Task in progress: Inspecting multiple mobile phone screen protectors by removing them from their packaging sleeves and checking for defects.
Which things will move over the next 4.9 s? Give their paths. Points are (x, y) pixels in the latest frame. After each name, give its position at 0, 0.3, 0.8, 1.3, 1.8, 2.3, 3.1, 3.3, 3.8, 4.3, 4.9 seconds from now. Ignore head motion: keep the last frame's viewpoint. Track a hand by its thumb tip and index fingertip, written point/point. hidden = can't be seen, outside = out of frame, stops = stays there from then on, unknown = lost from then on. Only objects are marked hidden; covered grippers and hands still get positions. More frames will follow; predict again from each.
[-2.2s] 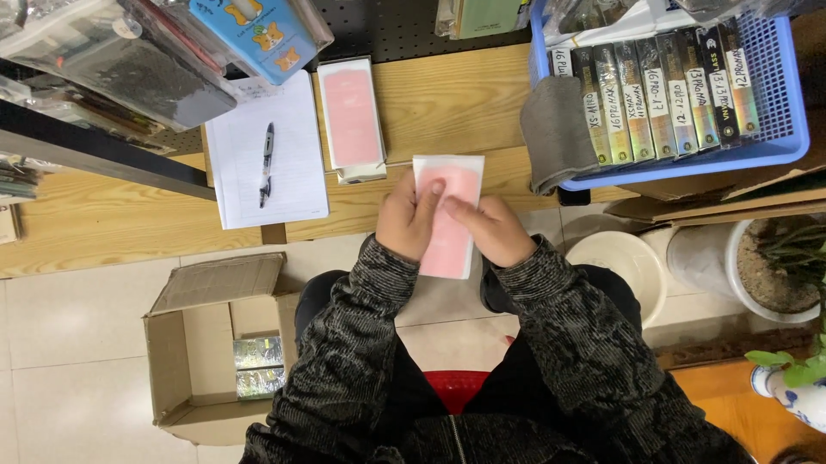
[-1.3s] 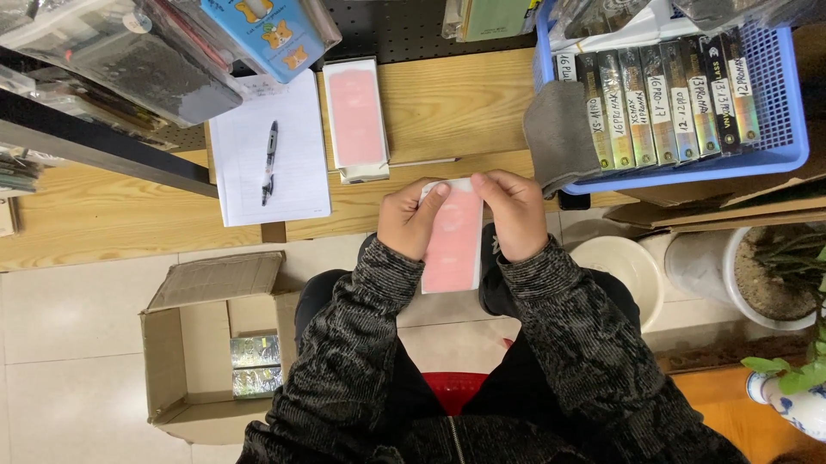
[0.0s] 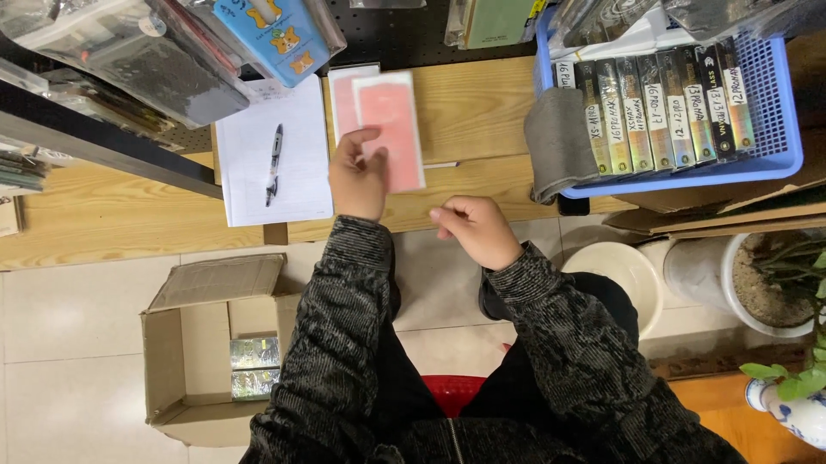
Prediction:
pink screen protector in white sleeve: (388, 133) (353, 120) hidden hidden hidden hidden hidden hidden hidden hidden hidden
stack of sleeved screen protectors: (348, 110) (348, 110) (362, 113) (355, 110) (358, 104) (438, 121) (440, 114) (439, 117) (445, 118) (445, 166) (432, 201)
left hand: (382, 152)/(378, 132) (348, 137)/(346, 124) (398, 144)/(347, 107) (379, 148)/(332, 102) (379, 150)/(336, 98) (441, 170)/(403, 108) (437, 131)/(409, 95) (444, 138)/(403, 93) (444, 143)/(413, 101) (424, 165)/(440, 150) (430, 219)/(430, 178)
right hand: (434, 209)/(436, 229) (428, 222)/(427, 229) (428, 228)/(425, 229) (426, 237)/(426, 232) (428, 238)/(425, 230) (435, 156)/(434, 136) (440, 138)/(463, 96) (444, 140)/(477, 99) (441, 137)/(453, 123) (449, 164)/(449, 146) (430, 216)/(448, 172)

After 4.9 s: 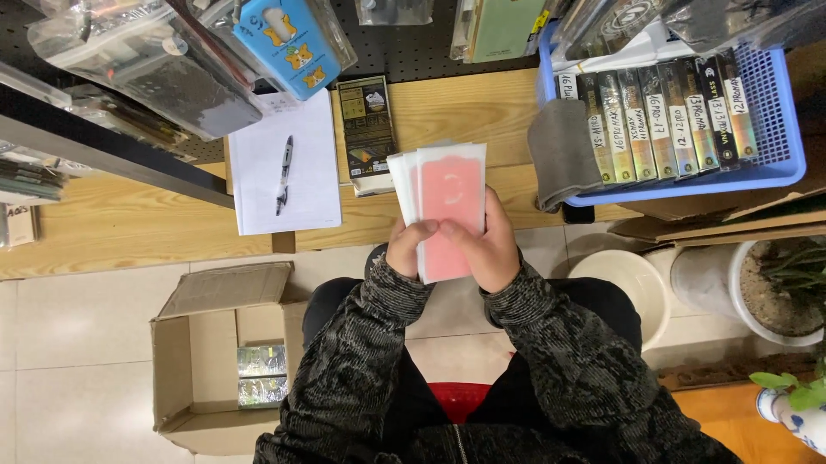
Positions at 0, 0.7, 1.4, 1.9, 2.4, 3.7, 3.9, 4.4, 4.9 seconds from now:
stack of sleeved screen protectors: (443, 209) (452, 200) (452, 196) (450, 194) (451, 191) (454, 186) stops
left hand: (438, 227)/(437, 187) (444, 219)/(436, 175) (431, 208)/(425, 169) (422, 204)/(419, 163) (431, 199)/(412, 168) (413, 202)/(408, 168) (409, 200)/(402, 172) (433, 187)/(408, 160) (412, 191)/(402, 166)
right hand: (438, 224)/(456, 181) (456, 214)/(468, 187) (464, 206)/(472, 193) (471, 200)/(478, 191) (474, 193)/(482, 180) (490, 185)/(495, 172) stops

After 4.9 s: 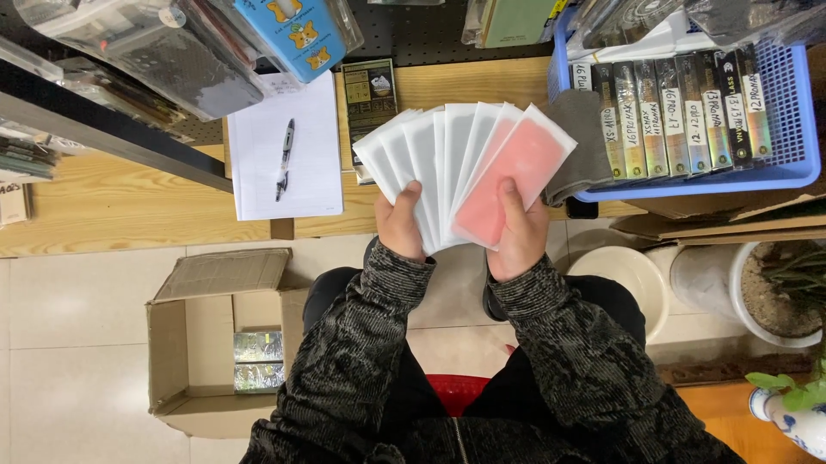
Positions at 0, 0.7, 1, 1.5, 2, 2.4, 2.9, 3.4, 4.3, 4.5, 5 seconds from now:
stack of sleeved screen protectors: (462, 173) (463, 168) (461, 168) (463, 165) (462, 165) (462, 163) (461, 164) (463, 164) (478, 154) (487, 154) (442, 177)
left hand: (418, 180)/(407, 155) (411, 176)/(402, 155) (423, 169)/(404, 152) (403, 174)/(394, 156) (400, 167)/(396, 161) (405, 167)/(396, 156) (393, 176)/(391, 171) (398, 164)/(394, 152) (416, 172)/(410, 150) (409, 172)/(402, 154) (392, 164)/(419, 140)
right hand: (504, 171)/(505, 158) (516, 171)/(518, 158) (514, 169)/(516, 156) (522, 168)/(522, 158) (521, 170)/(522, 159) (526, 169)/(526, 160) (524, 171)/(524, 161) (524, 170)/(526, 158) (540, 162)/(541, 150) (524, 173)/(533, 155) (447, 207)/(465, 182)

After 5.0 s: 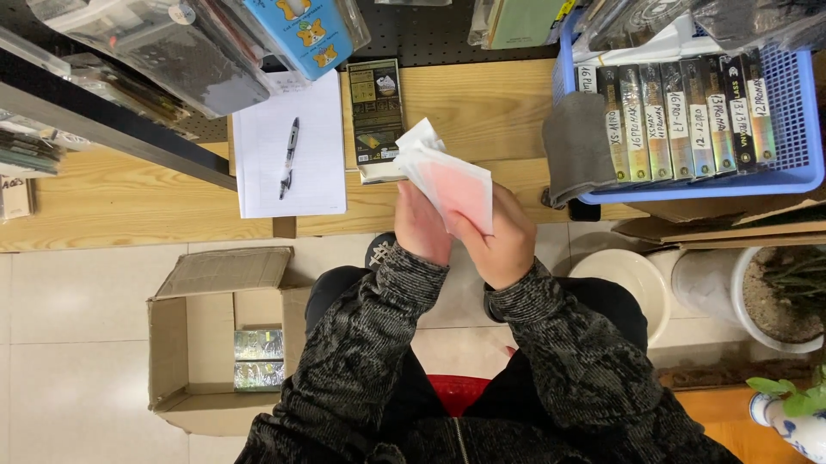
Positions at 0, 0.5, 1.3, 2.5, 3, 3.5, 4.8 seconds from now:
stack of sleeved screen protectors: (447, 178) (451, 181) (469, 109) (456, 119) (462, 121) (459, 116) (471, 144)
left hand: (397, 165)/(424, 141) (447, 179)/(437, 158) (475, 130)/(455, 98) (451, 140)/(435, 104) (467, 145)/(435, 104) (467, 142)/(434, 96) (422, 134)/(381, 87)
right hand: (451, 208)/(469, 183) (453, 217)/(479, 168) (465, 134)/(486, 98) (454, 152)/(479, 113) (452, 159)/(482, 116) (452, 160)/(480, 118) (459, 173)/(470, 158)

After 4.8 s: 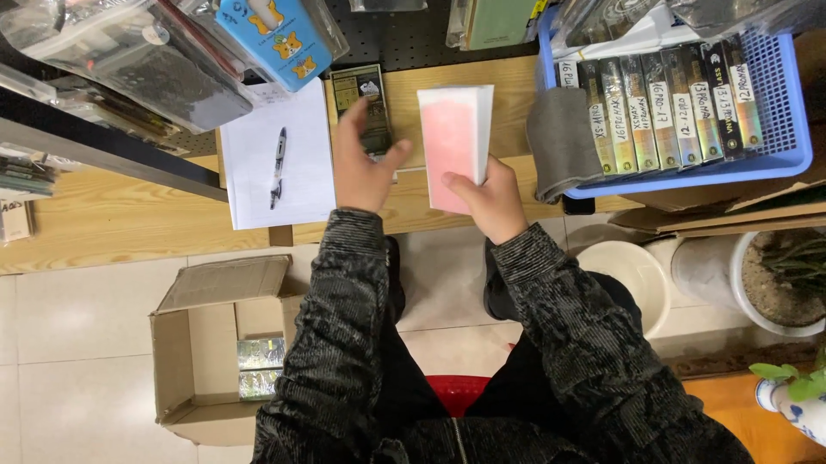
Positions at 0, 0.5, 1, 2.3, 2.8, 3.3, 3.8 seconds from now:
stack of sleeved screen protectors: (454, 148) (466, 162) (415, 209) (496, 156) (450, 228) (471, 195) (581, 140)
black screen protector box: (361, 116) (377, 124) (394, 130) (393, 142) (383, 118) (357, 101) (416, 141)
left hand: (406, 140)/(363, 96) (372, 169)/(356, 130) (388, 181)/(390, 175) (399, 179)/(383, 150) (386, 176)/(380, 148) (383, 173)/(384, 152) (433, 195)/(440, 168)
right hand: (444, 178)/(455, 162) (453, 188)/(454, 169) (428, 241)/(417, 218) (483, 191)/(474, 153) (480, 250)/(451, 234) (493, 222)/(460, 199) (542, 171)/(557, 119)

